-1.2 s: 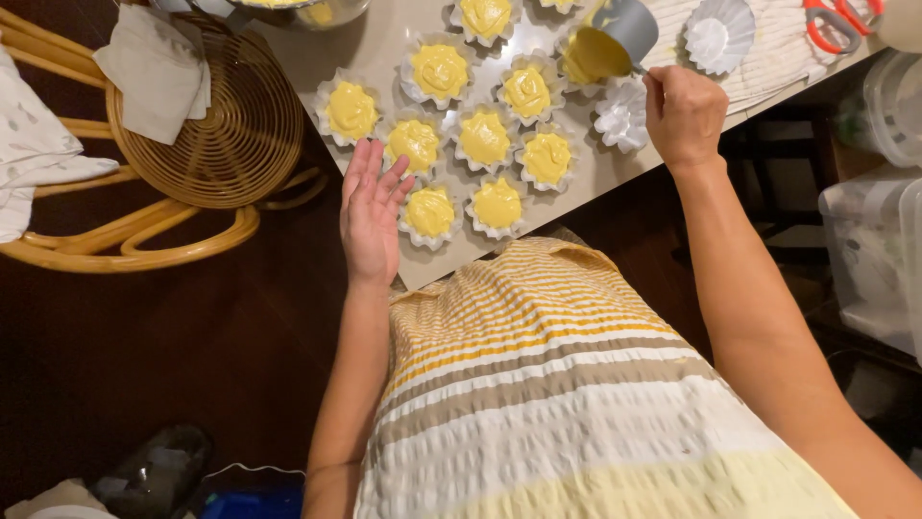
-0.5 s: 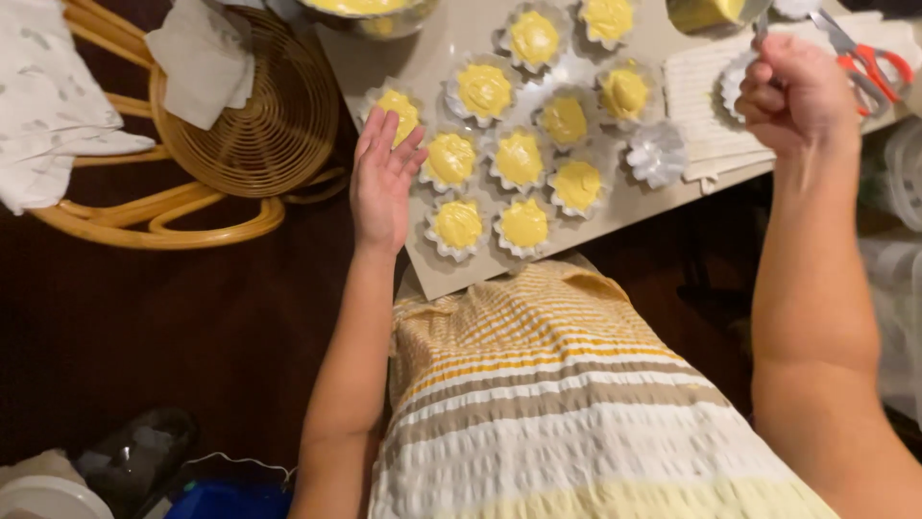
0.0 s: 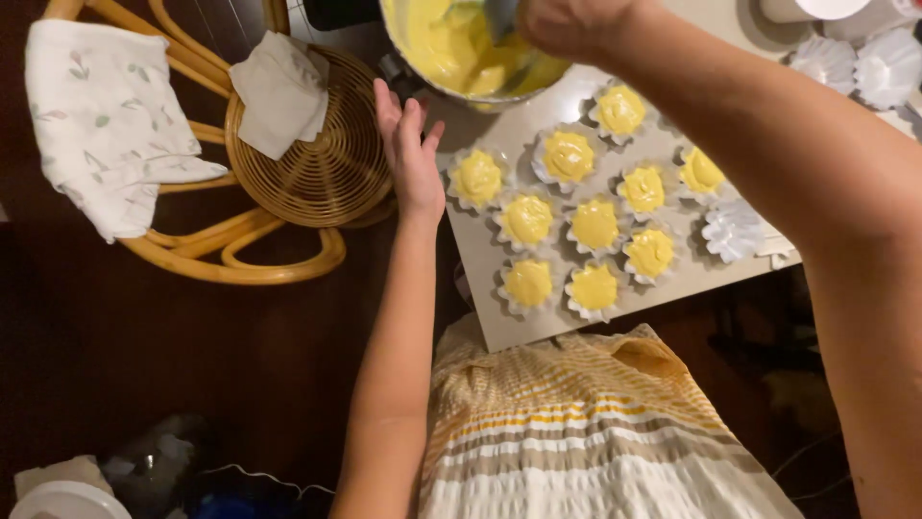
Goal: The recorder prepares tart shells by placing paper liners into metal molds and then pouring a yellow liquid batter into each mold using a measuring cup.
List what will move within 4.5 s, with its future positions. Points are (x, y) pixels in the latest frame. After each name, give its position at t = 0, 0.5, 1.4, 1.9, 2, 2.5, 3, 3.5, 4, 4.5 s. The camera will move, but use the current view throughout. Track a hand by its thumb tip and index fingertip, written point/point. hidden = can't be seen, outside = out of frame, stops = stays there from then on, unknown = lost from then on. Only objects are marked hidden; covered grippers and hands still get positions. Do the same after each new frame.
gray measuring cup: (498, 19) (447, 22) (638, 117) (757, 177) (783, 189) (755, 208) (754, 207) (755, 206) (756, 207) (825, 216)
left hand: (407, 105)/(378, 81) (425, 96)/(376, 58) (415, 89)/(377, 55) (438, 198)/(412, 162) (463, 211)/(438, 174) (492, 233)/(466, 197) (470, 230)/(441, 196) stops
right hand: (543, 9)/(556, 9) (487, 51)/(490, 45) unknown

